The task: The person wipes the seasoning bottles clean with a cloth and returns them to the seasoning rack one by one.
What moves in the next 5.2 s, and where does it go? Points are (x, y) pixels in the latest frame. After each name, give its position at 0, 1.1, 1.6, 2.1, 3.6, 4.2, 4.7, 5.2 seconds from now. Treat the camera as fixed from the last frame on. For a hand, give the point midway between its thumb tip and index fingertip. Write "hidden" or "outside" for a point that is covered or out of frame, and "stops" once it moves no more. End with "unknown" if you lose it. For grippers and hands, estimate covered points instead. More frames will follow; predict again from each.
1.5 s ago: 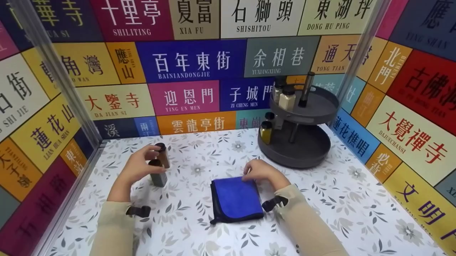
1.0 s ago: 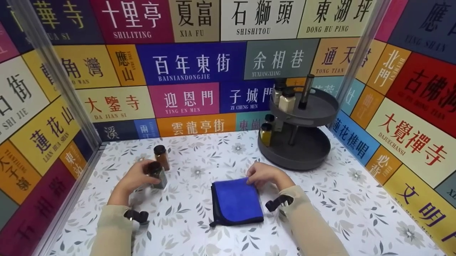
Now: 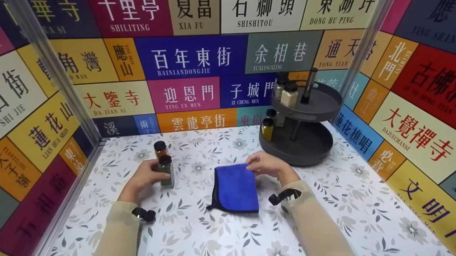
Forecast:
green seasoning bottle with black cap: (166, 172) (212, 149) (223, 154) (224, 156) (224, 154) (228, 156) (225, 155) (224, 153)
blue cloth: (235, 188) (243, 149) (241, 148) (238, 156) (237, 161) (238, 164) (241, 159) (234, 163)
left hand: (174, 166) (219, 148) (231, 153) (229, 154) (230, 152) (233, 153) (231, 153) (229, 150)
right hand: (251, 165) (253, 140) (247, 144) (242, 150) (245, 148) stops

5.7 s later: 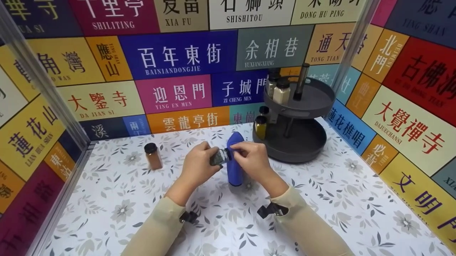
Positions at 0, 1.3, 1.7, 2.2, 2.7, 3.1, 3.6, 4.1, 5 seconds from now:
blue cloth: (235, 161) (231, 167) (230, 168) (236, 165) (229, 167) (237, 165) (233, 170) (237, 170) (228, 165)

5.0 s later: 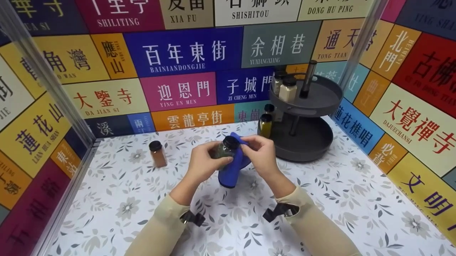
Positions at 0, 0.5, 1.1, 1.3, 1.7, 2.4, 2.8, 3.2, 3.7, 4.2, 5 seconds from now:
green seasoning bottle with black cap: (225, 151) (217, 146) (226, 151) (222, 148) (219, 145) (219, 146) (214, 143) (227, 152) (217, 146) stops
blue cloth: (233, 164) (221, 168) (236, 157) (230, 162) (224, 166) (238, 140) (230, 148) (245, 135) (231, 146) (233, 147) (235, 143)
left hand: (233, 147) (225, 140) (235, 147) (230, 145) (227, 141) (227, 141) (222, 137) (233, 151) (225, 140) stops
right hand: (244, 140) (233, 153) (244, 138) (239, 146) (236, 150) (236, 148) (232, 152) (244, 142) (235, 150) stops

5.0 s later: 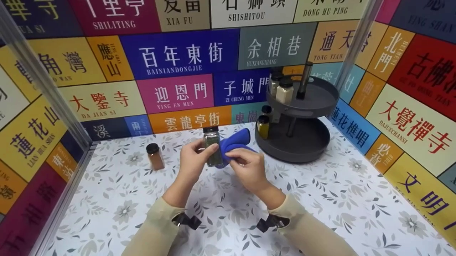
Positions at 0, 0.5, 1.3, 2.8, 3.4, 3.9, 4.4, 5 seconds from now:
green seasoning bottle with black cap: (212, 146) (212, 146) (211, 146) (225, 155) (207, 143) (224, 153) (215, 147) (217, 148)
blue cloth: (232, 144) (230, 149) (225, 154) (242, 135) (228, 150) (244, 138) (226, 161) (237, 145)
left hand: (221, 140) (221, 140) (218, 140) (233, 150) (215, 136) (231, 151) (223, 141) (225, 144)
right hand: (232, 153) (232, 152) (230, 154) (242, 144) (228, 159) (241, 146) (234, 151) (235, 151)

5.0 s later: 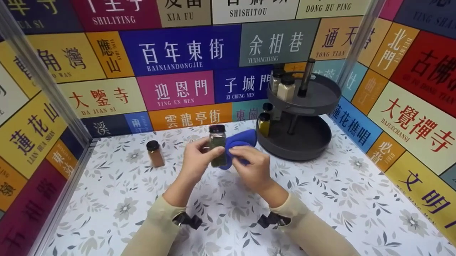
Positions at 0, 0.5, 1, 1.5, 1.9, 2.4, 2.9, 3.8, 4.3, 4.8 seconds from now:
green seasoning bottle with black cap: (218, 146) (222, 150) (226, 154) (209, 142) (214, 145) (221, 150) (208, 141) (223, 154) (211, 144) (221, 151)
blue cloth: (238, 143) (244, 137) (246, 135) (226, 153) (235, 147) (243, 139) (230, 150) (244, 137) (230, 152) (242, 142)
left hand: (226, 141) (230, 145) (234, 150) (218, 137) (224, 141) (230, 146) (219, 137) (231, 153) (220, 139) (230, 147)
right hand: (236, 149) (240, 146) (244, 143) (229, 156) (232, 154) (239, 147) (230, 158) (242, 143) (231, 155) (238, 148)

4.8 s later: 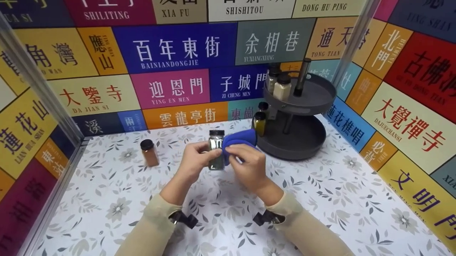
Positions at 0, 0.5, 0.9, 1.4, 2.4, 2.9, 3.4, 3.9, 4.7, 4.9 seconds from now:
green seasoning bottle with black cap: (217, 150) (210, 144) (210, 143) (210, 157) (208, 163) (215, 165) (222, 152) (217, 147) (220, 152) (221, 155)
blue cloth: (238, 142) (223, 155) (226, 151) (252, 138) (250, 139) (245, 142) (241, 142) (237, 137) (241, 136) (240, 135)
left hand: (225, 146) (219, 140) (218, 138) (217, 154) (212, 158) (219, 163) (228, 147) (223, 143) (228, 148) (229, 149)
right hand: (234, 147) (231, 151) (234, 149) (269, 122) (267, 122) (262, 125) (252, 131) (233, 147) (238, 143) (239, 141)

